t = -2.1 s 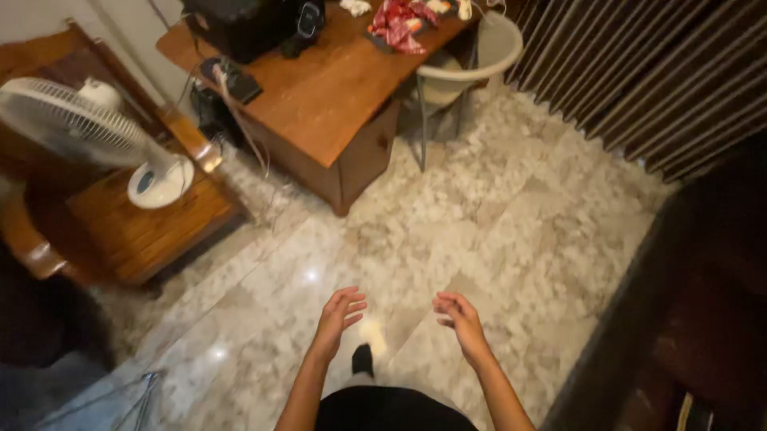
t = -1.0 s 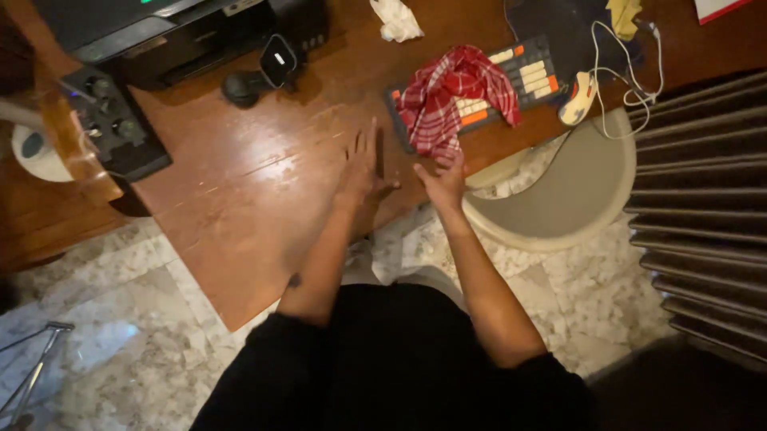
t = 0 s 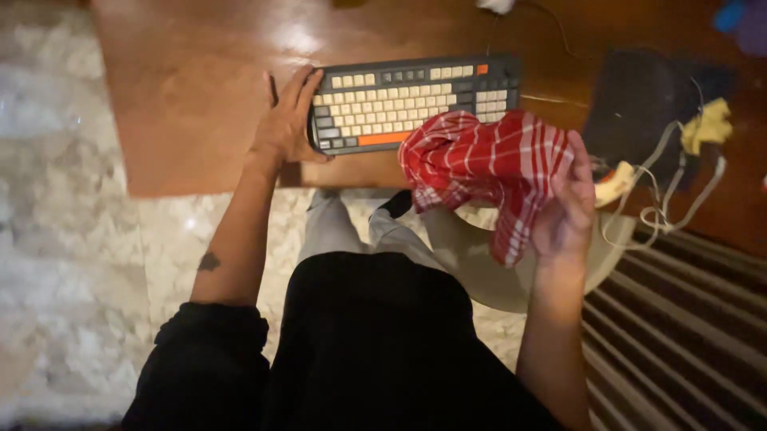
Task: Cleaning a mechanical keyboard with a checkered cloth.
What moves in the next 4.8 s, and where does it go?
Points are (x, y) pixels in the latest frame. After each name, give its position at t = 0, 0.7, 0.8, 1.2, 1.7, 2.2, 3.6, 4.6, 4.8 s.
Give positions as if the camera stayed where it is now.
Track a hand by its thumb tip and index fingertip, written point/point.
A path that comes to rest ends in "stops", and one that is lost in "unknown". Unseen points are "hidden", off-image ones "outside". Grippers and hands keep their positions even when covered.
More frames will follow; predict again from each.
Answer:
red and white checkered cloth: (491, 168) (320, 117) (294, 118) (297, 99) (309, 109) (314, 109) (277, 107) (281, 100) (280, 98)
gray mechanical keyboard with cream and orange keys: (413, 105) (292, 92) (287, 91) (267, 93) (264, 94) stops
left hand: (328, 162)/(315, 72) (298, 142)/(237, 103) (284, 131)/(238, 109) (256, 135)/(232, 117) (253, 141)/(231, 122) stops
right hand: (566, 171)/(579, 134) (396, 107)/(404, 85) (363, 106)/(373, 75) (303, 78)/(302, 50) (305, 87)/(309, 76) (314, 70)/(309, 69) (297, 96)/(290, 88) (305, 108)/(287, 85) (302, 107)/(288, 88)

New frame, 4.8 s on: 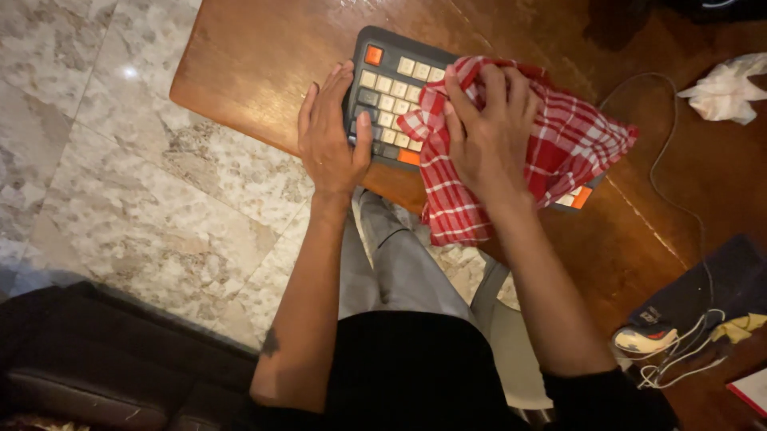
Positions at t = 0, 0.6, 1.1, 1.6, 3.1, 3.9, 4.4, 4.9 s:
red and white checkered cloth: (513, 148) (498, 151) (496, 149) (498, 147) (478, 157) (478, 151) (479, 153) (481, 158)
right hand: (449, 109)/(450, 78) (535, 102)/(572, 82) (449, 91)/(452, 72) (449, 71)/(464, 69) (425, 95)/(428, 82) (429, 84)/(434, 72) (443, 89)/(451, 73) (463, 94)/(472, 79)

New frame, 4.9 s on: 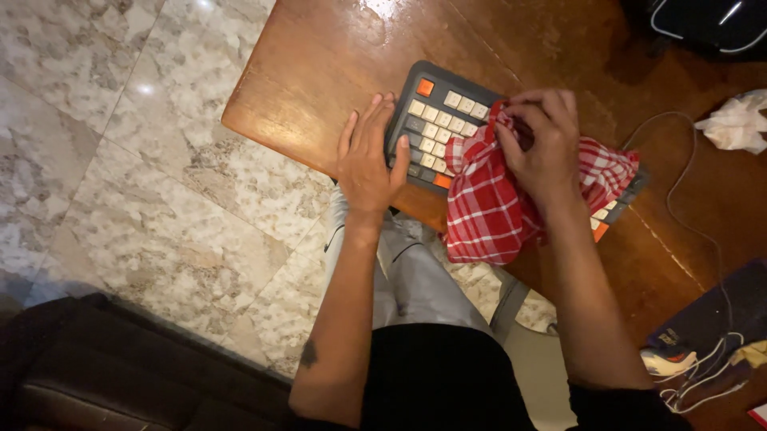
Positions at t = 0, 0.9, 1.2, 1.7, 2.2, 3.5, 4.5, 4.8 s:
red and white checkered cloth: (515, 186) (526, 180) (532, 179) (529, 178) (526, 172) (513, 168) (505, 182) (513, 172)
right hand: (500, 126)/(510, 113) (484, 108)/(486, 100) (469, 102)/(476, 92) (471, 105)/(476, 93) (447, 99)/(455, 90) (443, 97)/(453, 83) (461, 112)/(455, 89) (461, 105)/(456, 91)

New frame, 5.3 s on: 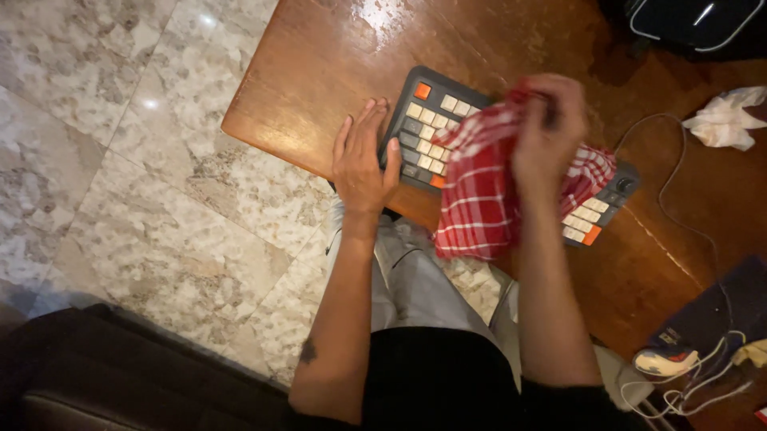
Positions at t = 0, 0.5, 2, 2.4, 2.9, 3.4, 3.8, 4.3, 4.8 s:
red and white checkered cloth: (501, 174) (511, 173) (518, 182) (517, 183) (510, 192) (511, 183) (513, 158) (509, 157) (495, 167)
left hand: (391, 137)/(382, 107) (393, 138)/(384, 109) (394, 135)/(386, 104) (396, 134)/(387, 103) (407, 146)/(395, 117) (467, 113)/(468, 108) (481, 110)/(480, 84) (466, 106)/(462, 78) (460, 96)/(476, 78)
right hand: (535, 96)/(530, 88) (449, 118)/(448, 93) (453, 143)/(465, 117) (453, 139)/(464, 113) (495, 188)/(508, 171) (529, 143)/(535, 128) (503, 119)/(526, 83) (500, 126)/(532, 95) (502, 119)/(508, 96)

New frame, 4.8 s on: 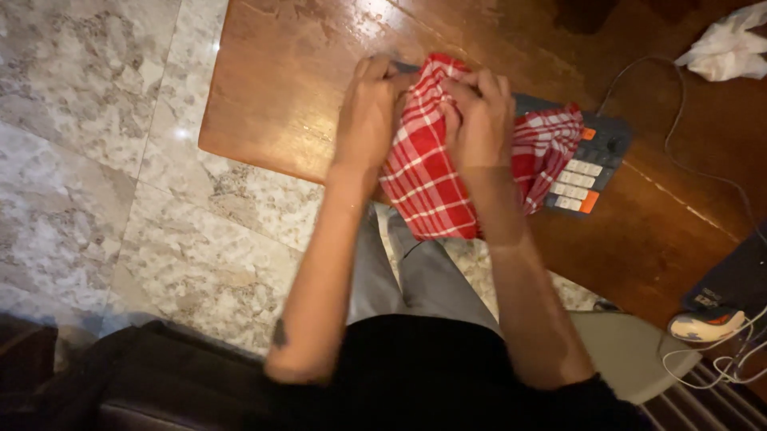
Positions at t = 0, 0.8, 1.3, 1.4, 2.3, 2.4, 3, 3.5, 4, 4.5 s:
red and white checkered cloth: (449, 153) (448, 161) (478, 180) (475, 179) (447, 133) (446, 129) (441, 137) (441, 132) (426, 151) (426, 154)
left hand: (399, 90)/(409, 69) (414, 108)/(410, 100) (373, 149)/(365, 126) (385, 126)/(372, 91) (390, 113)/(380, 79) (387, 114)/(380, 79) (383, 112)/(372, 76) (349, 116)/(333, 74) stops
right hand: (447, 104)/(446, 80) (458, 102)/(465, 101) (463, 208)/(478, 189) (475, 188)/(483, 180) (431, 105)/(430, 85) (409, 103)/(405, 87) (416, 96)/(412, 82) (377, 90)/(374, 75) (377, 93)/(376, 82) (391, 104)/(385, 78)

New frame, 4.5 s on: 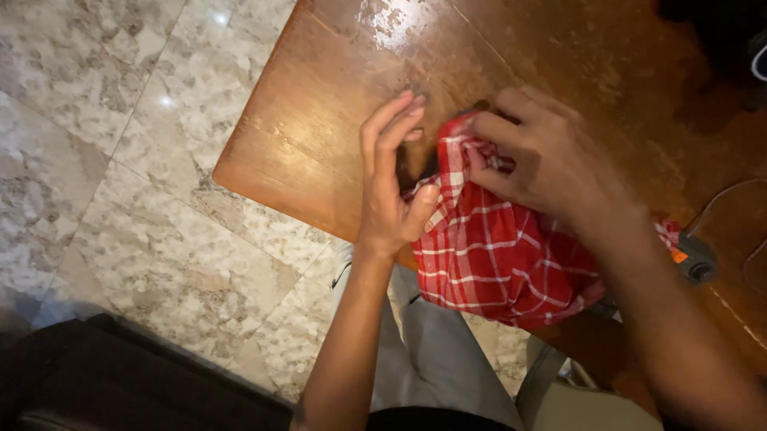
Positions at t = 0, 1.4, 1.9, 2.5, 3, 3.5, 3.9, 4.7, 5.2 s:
red and white checkered cloth: (509, 239) (541, 254) (545, 253) (541, 254) (547, 312) (560, 353) (549, 337) (556, 174) (540, 187)
gray mechanical keyboard with cream and orange keys: (561, 230) (561, 231) (555, 231) (557, 229) (559, 208) (563, 193) stops
left hand: (438, 181)/(415, 115) (435, 180)/(416, 119) (437, 180)/(415, 120) (439, 182)/(415, 121) (456, 205)/(452, 166) (499, 350)/(496, 344) (551, 344)/(602, 303) (565, 174)/(590, 140) (566, 165)/(578, 154)
right hand: (474, 163)/(478, 132) (466, 191)/(467, 174) (460, 170)/(470, 169) (454, 153)/(464, 141) (590, 327)/(601, 328) (620, 376)/(657, 356) (551, 365)/(554, 349) (628, 194)/(648, 168) (610, 191)/(634, 181)

